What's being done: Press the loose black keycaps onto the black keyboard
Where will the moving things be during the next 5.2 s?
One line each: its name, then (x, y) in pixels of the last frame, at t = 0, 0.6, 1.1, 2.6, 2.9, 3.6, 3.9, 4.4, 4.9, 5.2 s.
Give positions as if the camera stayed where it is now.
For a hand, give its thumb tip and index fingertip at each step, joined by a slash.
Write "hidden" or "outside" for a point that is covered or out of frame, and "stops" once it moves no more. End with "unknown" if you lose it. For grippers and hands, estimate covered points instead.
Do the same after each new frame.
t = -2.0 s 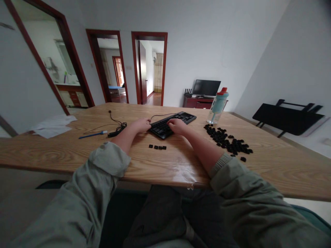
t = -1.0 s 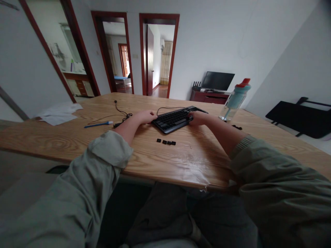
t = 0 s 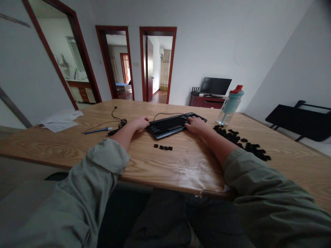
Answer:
black keyboard: (175, 125) (175, 125) (177, 128) (164, 131) (165, 135) (172, 136) stops
black keycap: (156, 145) (156, 145) (156, 145) (156, 145) (156, 145) (156, 145) (159, 139) (180, 125) (177, 126) (177, 126)
left hand: (147, 125)/(150, 123) (145, 126)/(148, 126) (147, 123)/(147, 124) (143, 119)/(136, 120) (144, 122)/(139, 124) (155, 148)/(155, 147) (157, 143)/(158, 141) (182, 127)/(180, 128) (180, 128)/(177, 129) (181, 128)/(177, 129)
right hand: (185, 124)/(187, 123) (182, 124)/(184, 124) (185, 126)/(188, 127) (188, 126)/(188, 126) (191, 129)/(193, 129) (193, 130)/(192, 129) (193, 130)/(193, 129) (192, 130)/(192, 129) (191, 132)/(192, 129) (190, 133)/(192, 129)

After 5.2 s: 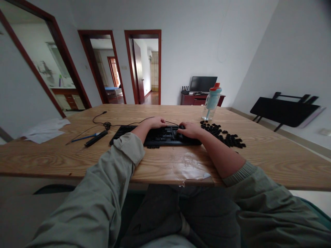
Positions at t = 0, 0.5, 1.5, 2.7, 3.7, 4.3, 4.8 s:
left hand: (168, 127)/(165, 128) (168, 128)/(164, 129) (165, 128)/(168, 128) (165, 128)/(166, 128) (166, 129)/(165, 130) (158, 121)/(159, 120) (146, 123)/(149, 119)
right hand: (177, 131)/(179, 127) (177, 130)/(179, 127) (177, 130)/(179, 128) (176, 128)/(178, 128) (176, 128)/(178, 127) (175, 129)/(174, 124) (149, 149)/(147, 147)

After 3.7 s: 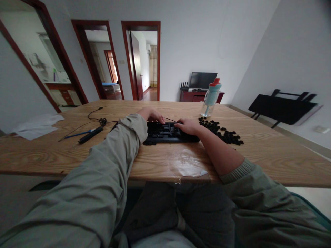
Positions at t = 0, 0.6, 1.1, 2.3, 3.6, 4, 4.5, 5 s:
black keycap: (146, 144) (146, 144) (146, 142) (168, 123) stops
left hand: (163, 125)/(163, 126) (156, 118)/(157, 116) (143, 119)/(146, 116) (151, 122)/(153, 120) stops
right hand: (174, 124)/(176, 124) (173, 125)/(172, 120) (146, 146)/(143, 144) (167, 123)/(167, 124) stops

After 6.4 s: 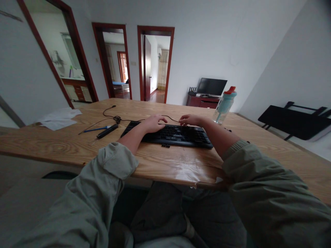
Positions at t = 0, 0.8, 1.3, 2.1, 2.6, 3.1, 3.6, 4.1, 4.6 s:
black keycap: (163, 145) (162, 146) (166, 130) stops
black keycap: (168, 146) (166, 145) (180, 130) (186, 125) stops
left hand: (165, 125)/(167, 123) (163, 148)/(164, 146) (166, 133)/(166, 133) stops
right hand: (180, 123)/(180, 124) (168, 149)/(165, 145) (182, 133)/(180, 132) (186, 126)/(186, 128) stops

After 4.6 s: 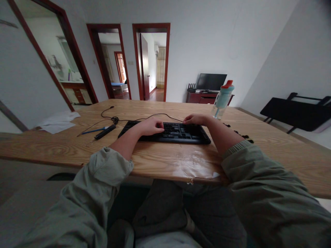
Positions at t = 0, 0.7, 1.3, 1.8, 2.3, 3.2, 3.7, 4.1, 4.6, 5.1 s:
black keycap: (163, 128) (171, 124) (180, 122) (181, 123) stops
left hand: (164, 132)/(163, 132) (172, 128)/(171, 128) (181, 122)/(179, 124) (183, 123)/(179, 126) (181, 123)/(178, 126) (180, 125)/(180, 126) stops

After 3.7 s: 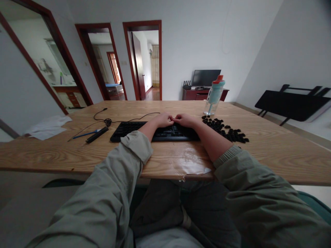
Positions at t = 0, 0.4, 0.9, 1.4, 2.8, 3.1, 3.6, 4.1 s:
left hand: (173, 123)/(173, 124) (172, 123)/(172, 123) (172, 123)/(173, 123) (174, 124)/(174, 123) (173, 123)/(175, 123) (173, 123)/(174, 123) (175, 123)/(173, 124) (140, 118)/(142, 118)

